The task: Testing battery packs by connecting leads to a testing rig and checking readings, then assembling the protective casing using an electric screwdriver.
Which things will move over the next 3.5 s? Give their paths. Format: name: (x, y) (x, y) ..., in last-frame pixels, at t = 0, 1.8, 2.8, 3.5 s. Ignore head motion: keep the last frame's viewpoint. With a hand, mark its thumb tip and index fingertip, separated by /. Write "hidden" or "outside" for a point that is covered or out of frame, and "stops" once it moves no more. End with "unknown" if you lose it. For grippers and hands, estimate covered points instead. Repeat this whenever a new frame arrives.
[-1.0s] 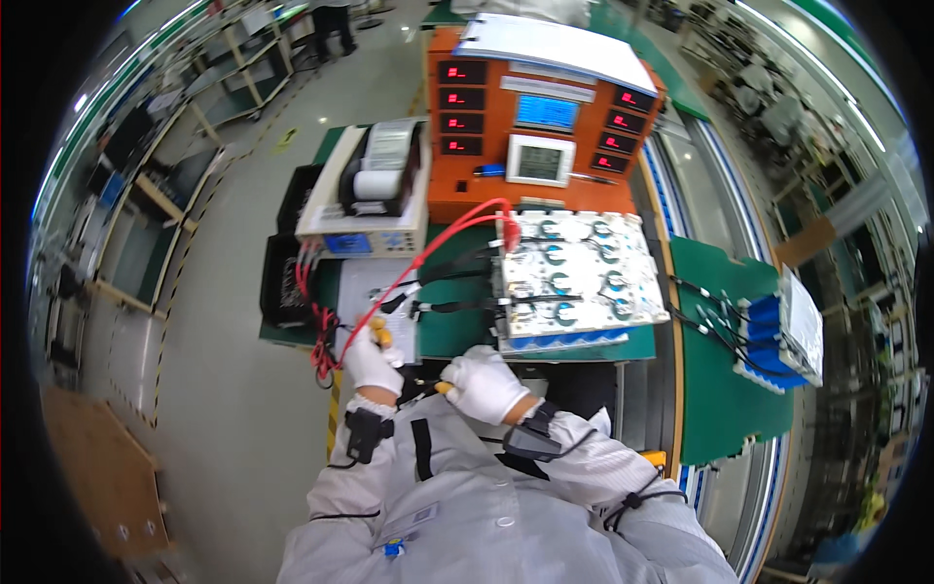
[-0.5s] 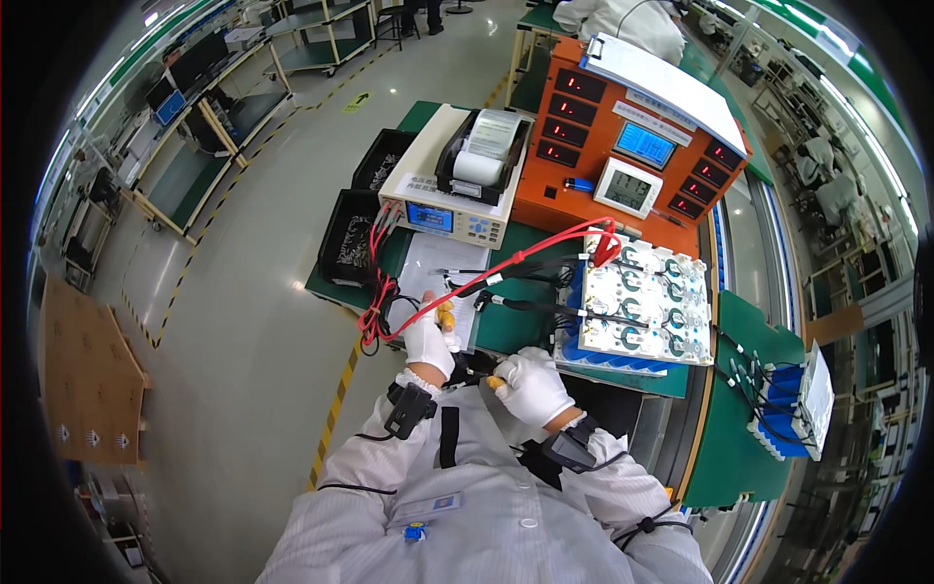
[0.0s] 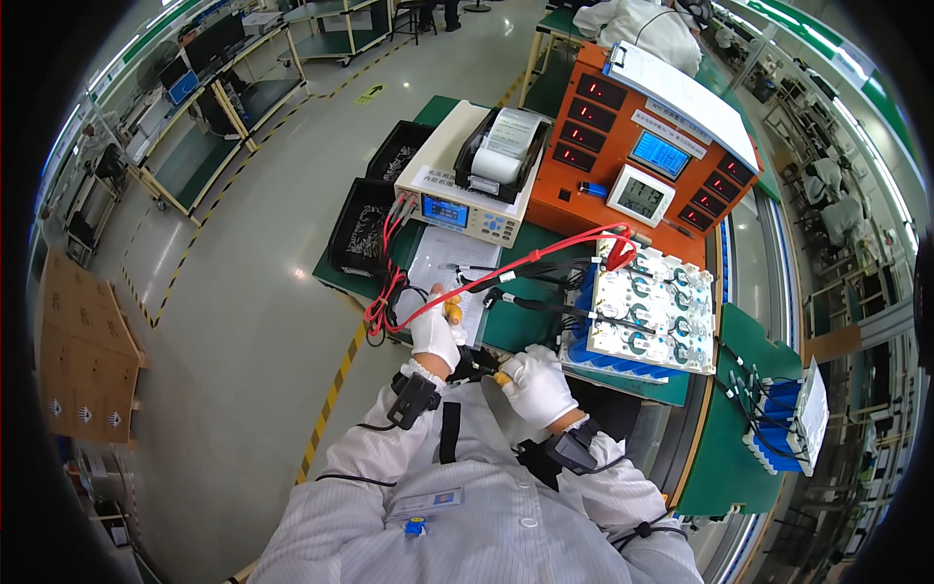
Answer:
black test clip lead: (483, 365) (506, 352) stops
thin black cable with connector: (442, 301) (455, 329) (461, 340) (462, 340)
left hand: (435, 285)/(452, 299) (477, 337)/(483, 334) (490, 348)/(493, 345) (490, 357)/(494, 346)
right hand: (506, 384)/(507, 374) (520, 356)/(521, 350) (523, 361)/(514, 351) (513, 363)/(514, 357)

